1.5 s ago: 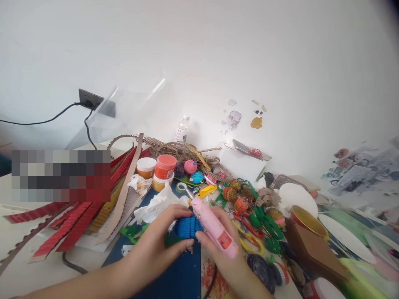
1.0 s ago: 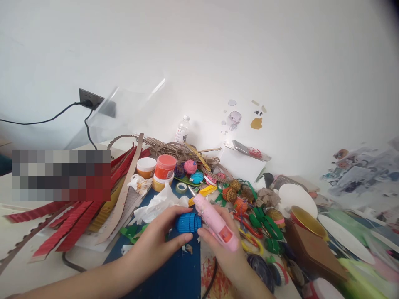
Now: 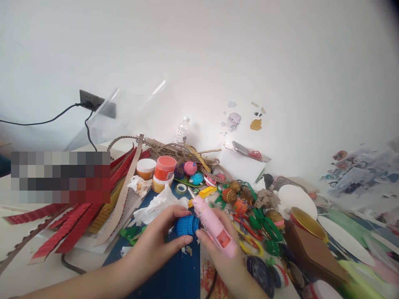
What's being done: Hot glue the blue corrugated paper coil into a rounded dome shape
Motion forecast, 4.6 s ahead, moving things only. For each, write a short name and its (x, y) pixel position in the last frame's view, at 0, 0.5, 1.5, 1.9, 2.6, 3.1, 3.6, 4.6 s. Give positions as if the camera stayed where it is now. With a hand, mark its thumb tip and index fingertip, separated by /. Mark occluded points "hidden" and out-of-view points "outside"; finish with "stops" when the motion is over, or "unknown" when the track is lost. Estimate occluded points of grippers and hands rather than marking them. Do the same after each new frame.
blue corrugated paper coil: (187, 226) (186, 224) (186, 226) (186, 227) (181, 213) (178, 203) (176, 198) (174, 201)
pink hot glue gun: (213, 225) (212, 225) (214, 224) (212, 226) (220, 218) (222, 218) (213, 227) (209, 230)
left hand: (190, 235)/(188, 217) (190, 231)/(190, 216) (192, 236)/(193, 218) (193, 237)/(193, 219) (190, 218)/(187, 201) (182, 203)/(183, 186) (181, 200)/(181, 186) (180, 206)/(183, 194)
right hand: (200, 232)/(204, 218) (200, 231)/(203, 217) (201, 231)/(203, 223) (202, 232)/(203, 219) (208, 218)/(210, 216) (215, 221)/(210, 221) (202, 232)/(203, 233) (200, 233)/(203, 243)

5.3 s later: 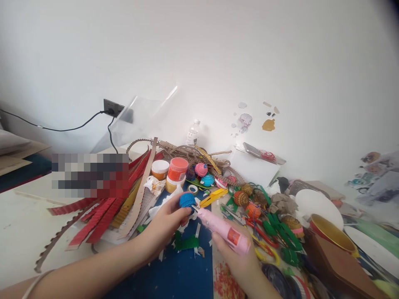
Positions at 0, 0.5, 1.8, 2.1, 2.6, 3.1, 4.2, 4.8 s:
blue corrugated paper coil: (188, 202) (187, 201) (188, 207) (188, 208) (192, 213) (197, 221) (200, 225) (191, 209)
pink hot glue gun: (223, 229) (223, 226) (222, 220) (224, 220) (230, 219) (225, 223) (224, 229) (231, 227)
left hand: (193, 208)/(195, 194) (193, 208)/(194, 195) (191, 201)/(193, 197) (192, 202)/(194, 197) (196, 208)/(199, 201) (204, 223)/(203, 214) (202, 233)/(205, 221) (195, 219)/(196, 206)
right hand: (213, 232)/(212, 237) (213, 229)/(213, 241) (215, 222)/(220, 231) (215, 219)/(220, 229) (212, 228)/(214, 217) (211, 232)/(213, 219) (211, 232)/(214, 219) (219, 232)/(217, 234)

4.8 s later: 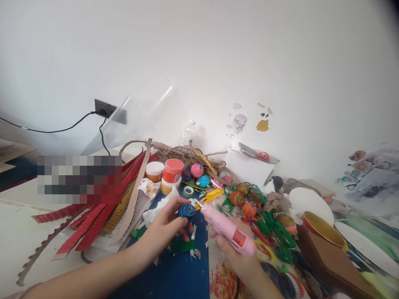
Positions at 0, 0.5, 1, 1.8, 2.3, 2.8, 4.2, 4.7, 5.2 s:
blue corrugated paper coil: (186, 211) (185, 205) (182, 205) (182, 206) (183, 209) (182, 198) (192, 219) (192, 218) (197, 219)
pink hot glue gun: (226, 228) (218, 236) (215, 235) (213, 234) (210, 232) (210, 226) (231, 219) (229, 223) (223, 223)
crumpled white tissue: (160, 208) (160, 208) (160, 208) (160, 208) (160, 208) (176, 214) (179, 203) stops
left hand: (190, 222)/(191, 208) (178, 204)/(190, 194) (177, 200)/(187, 194) (176, 202)/(187, 198) (178, 206)/(188, 208) (181, 203)/(187, 187) (197, 218)/(201, 206) (199, 219)/(200, 207) (200, 228)/(201, 204)
right hand: (214, 233)/(213, 235) (207, 245)/(211, 249) (203, 242)/(212, 250) (202, 241)/(208, 250) (201, 241)/(202, 241) (204, 232)/(206, 235) (215, 223)/(209, 213) (213, 227)/(208, 216) (209, 230)/(211, 210)

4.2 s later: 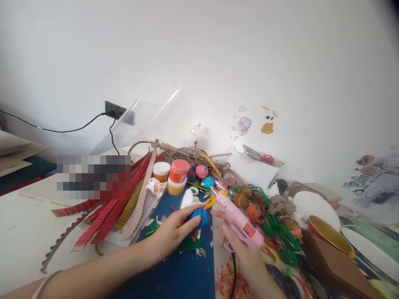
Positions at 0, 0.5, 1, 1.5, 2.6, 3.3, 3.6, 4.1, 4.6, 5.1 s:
blue corrugated paper coil: (199, 218) (199, 217) (204, 219) (204, 225) (205, 224) (205, 235) (206, 228) (206, 230) (202, 232) (200, 229)
pink hot glue gun: (238, 219) (235, 223) (229, 223) (228, 221) (226, 224) (225, 227) (226, 226) (226, 223) (222, 222) (220, 224)
left hand: (204, 217)/(208, 206) (207, 218)/(206, 207) (207, 227)/(208, 204) (204, 233)/(210, 211) (204, 234)/(209, 208) (210, 231)/(209, 211) (213, 235)/(218, 226) (209, 243)/(213, 225) (205, 241)/(211, 224) (204, 237)/(203, 229)
right hand: (222, 222)/(215, 213) (220, 227)/(214, 216) (216, 229)/(217, 210) (213, 232)/(214, 217) (212, 231)/(216, 221) (212, 238)/(211, 225) (212, 239)/(213, 221) (213, 232)/(215, 218) stops

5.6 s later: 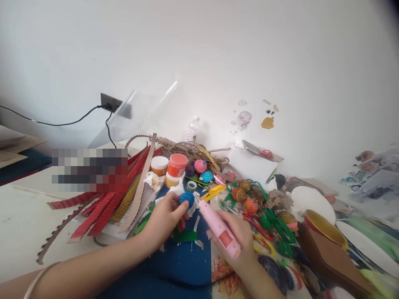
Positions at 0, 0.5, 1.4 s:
pink hot glue gun: (219, 228) (211, 234) (215, 223)
left hand: (190, 201)/(183, 205) (191, 198)/(182, 203) (203, 224)/(204, 224)
right hand: (209, 231)/(212, 216) (204, 233)/(207, 225) (207, 228)/(208, 214)

